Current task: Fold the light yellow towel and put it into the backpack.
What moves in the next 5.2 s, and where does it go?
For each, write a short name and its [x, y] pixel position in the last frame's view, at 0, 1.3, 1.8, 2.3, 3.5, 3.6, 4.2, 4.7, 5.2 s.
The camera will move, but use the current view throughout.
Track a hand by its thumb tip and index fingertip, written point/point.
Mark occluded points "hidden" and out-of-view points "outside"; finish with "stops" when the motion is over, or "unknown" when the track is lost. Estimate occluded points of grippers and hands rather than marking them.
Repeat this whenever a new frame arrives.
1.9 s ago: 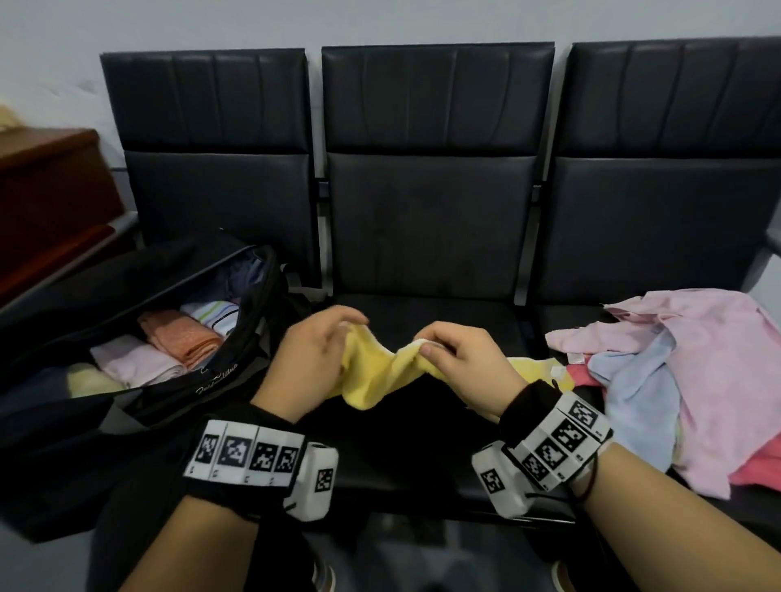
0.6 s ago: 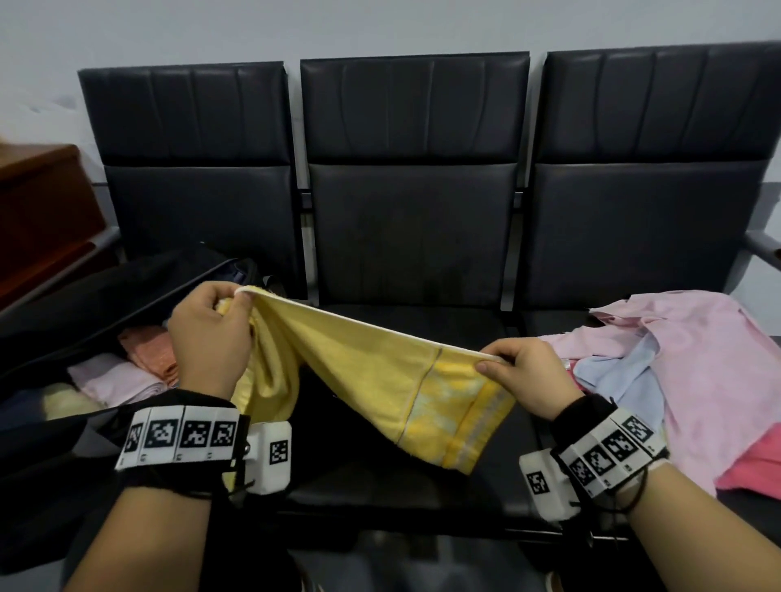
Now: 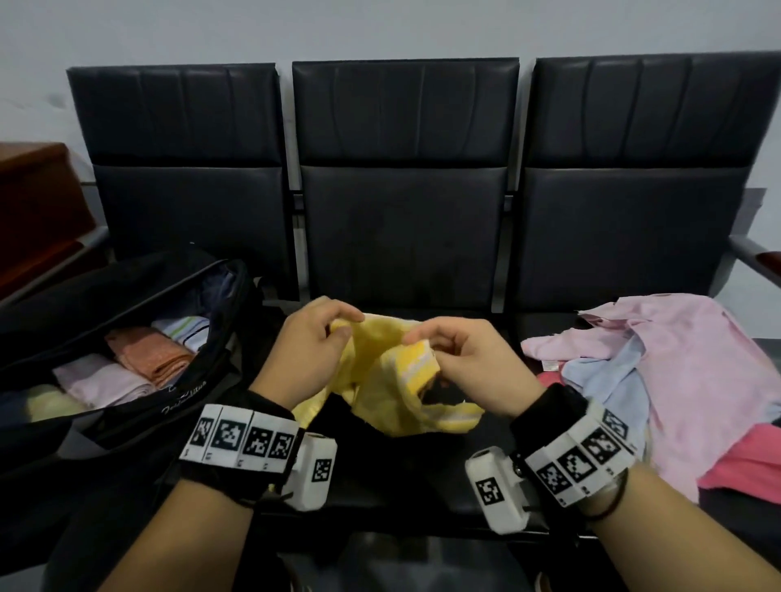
light yellow towel: [381, 378] [361, 405] [333, 381] [365, 342] [369, 286] [371, 299] [392, 444] [395, 422] [395, 430]
left hand: [347, 327]/[365, 319] [330, 319]/[346, 315] [263, 292]/[279, 282] [215, 281]/[226, 268] [231, 232]/[238, 224] [237, 267]/[245, 258] [286, 423]/[289, 424] [304, 368]/[304, 357] [313, 431]/[315, 428]
right hand: [423, 354]/[402, 345] [420, 412]/[425, 412] [446, 391]/[450, 393] [487, 280]/[485, 278] [516, 226]/[520, 210] [514, 270]/[515, 254] [490, 412]/[483, 404] [481, 365]/[478, 351] [477, 431]/[486, 421]

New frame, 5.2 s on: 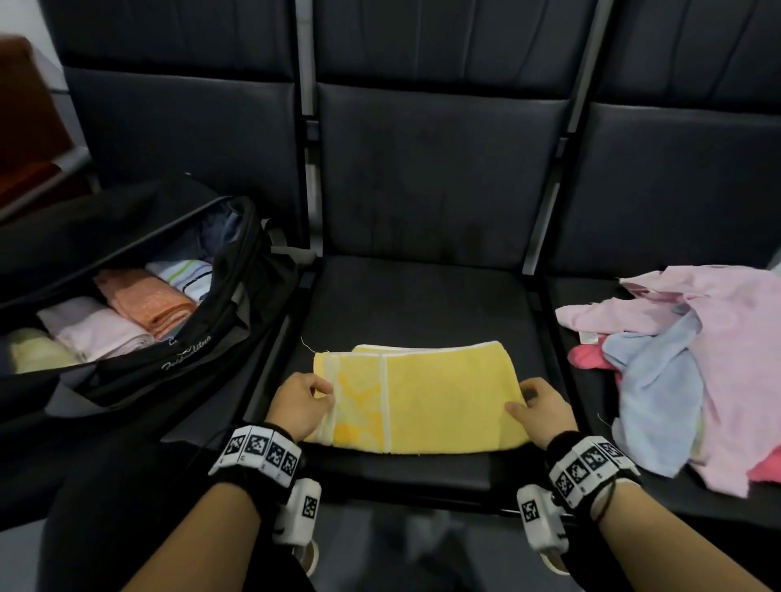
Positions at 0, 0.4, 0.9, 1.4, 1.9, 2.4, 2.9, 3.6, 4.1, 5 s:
light yellow towel: [419, 399] [423, 396] [424, 399] [425, 410] [404, 409] [396, 405] [398, 396] [402, 400] [420, 414] [415, 429]
left hand: [330, 397]/[332, 393] [318, 389]/[332, 371] [332, 402]/[328, 379] [363, 386]/[367, 389] [375, 422]/[373, 380] [354, 420]/[359, 388] [408, 459]/[400, 412] [374, 433]/[387, 419] [379, 403]/[360, 416] [371, 411]/[359, 407]
right hand: [507, 405]/[516, 394] [523, 402]/[528, 404] [512, 410]/[522, 401] [476, 380]/[465, 367] [423, 411]/[415, 390] [422, 448]/[408, 434] [434, 452]/[410, 428] [436, 440]/[423, 429] [453, 409]/[460, 408] [441, 416]/[452, 411]

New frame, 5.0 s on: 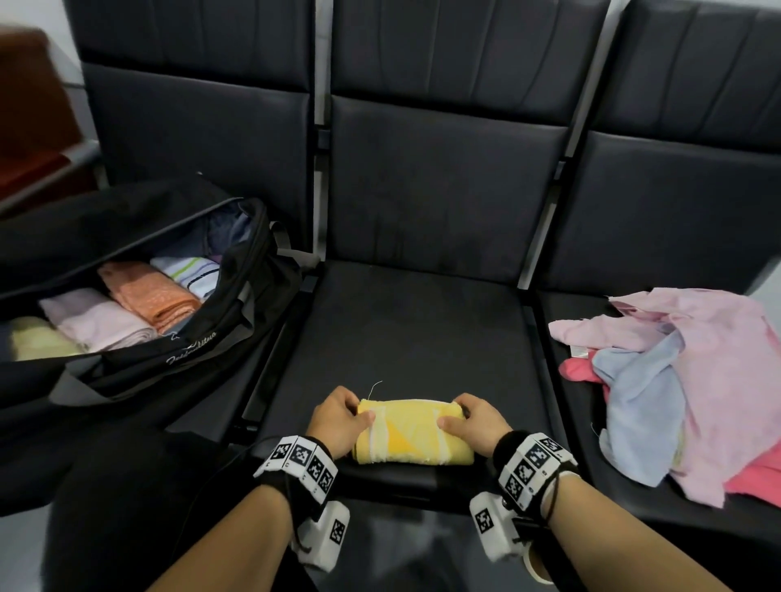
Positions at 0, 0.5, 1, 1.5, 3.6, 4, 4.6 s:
light yellow towel: [412, 432] [427, 422] [344, 360] [198, 319] outside hidden hidden
black backpack: [137, 315] [137, 315] [137, 315] [137, 315] hidden hidden outside
left hand: [370, 412]/[359, 409] [441, 440]/[443, 385] [348, 349]/[349, 323] [187, 294]/[211, 286] unknown
right hand: [438, 419]/[449, 415] [426, 401]/[427, 373] [343, 363]/[341, 330] [192, 309]/[197, 294] outside unknown

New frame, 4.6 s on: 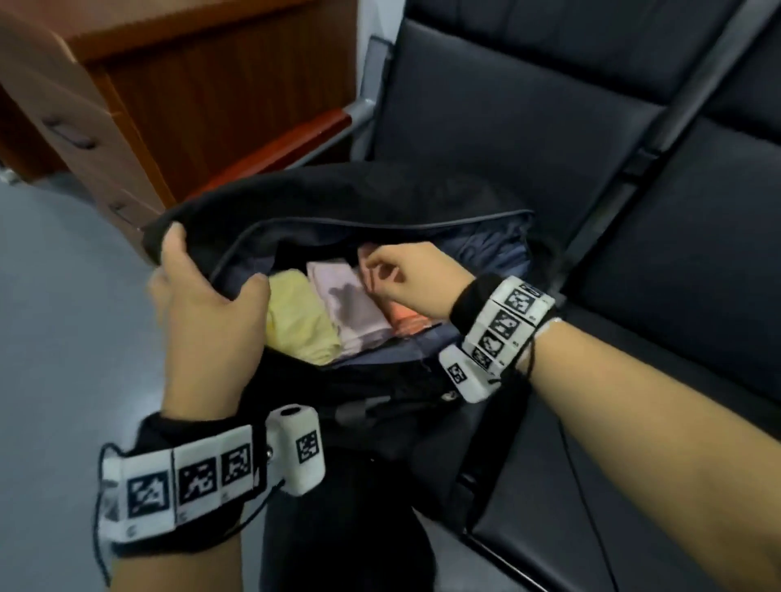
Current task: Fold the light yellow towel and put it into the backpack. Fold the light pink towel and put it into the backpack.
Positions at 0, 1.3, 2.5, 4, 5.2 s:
left hand: [255, 270]/[181, 223] outside outside [701, 489]/[717, 463] outside
right hand: [378, 287]/[369, 271] outside outside outside outside

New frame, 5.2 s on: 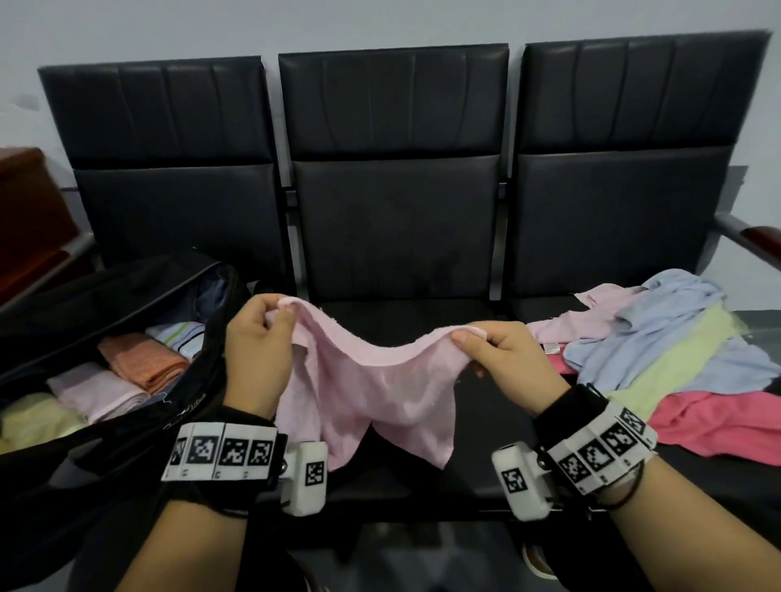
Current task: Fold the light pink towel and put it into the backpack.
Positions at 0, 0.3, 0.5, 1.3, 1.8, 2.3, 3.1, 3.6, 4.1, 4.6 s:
light pink towel: [378, 385] [391, 406] [395, 417] [392, 428] [381, 419] [338, 394] [371, 361] [373, 375] [371, 386] [375, 340]
left hand: [285, 305]/[295, 304] [344, 343]/[358, 331] [357, 362]/[368, 342] [389, 377]/[399, 367] [361, 363]/[371, 358] [249, 312]/[263, 298] [210, 291]/[224, 275] [211, 315]/[229, 301] [241, 293]/[253, 282] [251, 329]/[262, 319]
right hand: [456, 331]/[439, 338] [454, 361]/[437, 360] [442, 392]/[416, 369] [381, 376]/[397, 376] [399, 422]/[426, 416] [455, 396]/[457, 383] [490, 295]/[488, 295] [500, 300]/[499, 307] [482, 270]/[479, 276] [496, 319]/[497, 324]

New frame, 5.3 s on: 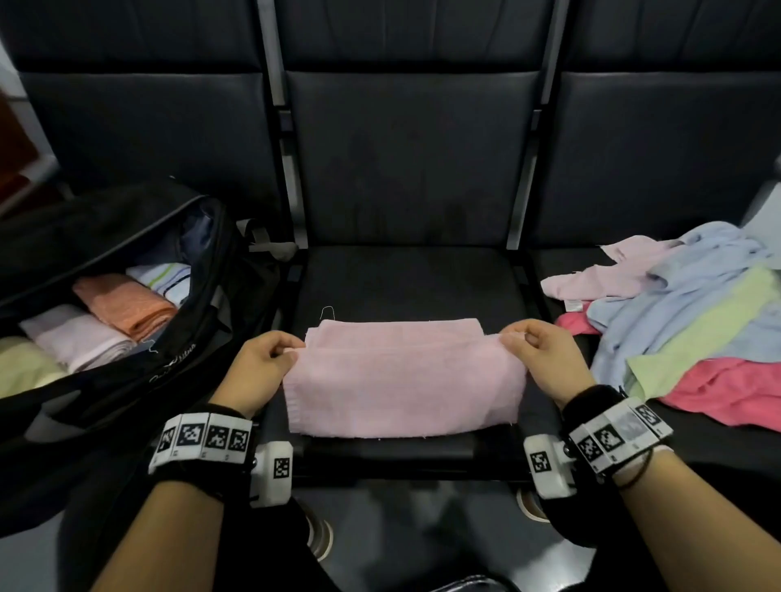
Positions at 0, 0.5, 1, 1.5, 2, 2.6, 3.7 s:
light pink towel: [400, 381] [400, 363] [400, 368] [444, 394] [396, 391] [395, 391] [398, 375]
left hand: [293, 354]/[303, 351] [305, 315]/[313, 310] [311, 369]/[316, 361] [351, 382]/[358, 385] [364, 375]/[366, 371] [351, 393]/[366, 371] [377, 401]/[385, 404]
right hand: [504, 339]/[500, 340] [487, 306]/[482, 304] [483, 364]/[494, 369] [524, 375]/[520, 372] [395, 379]/[394, 352] [424, 411]/[403, 397] [436, 428]/[415, 407]

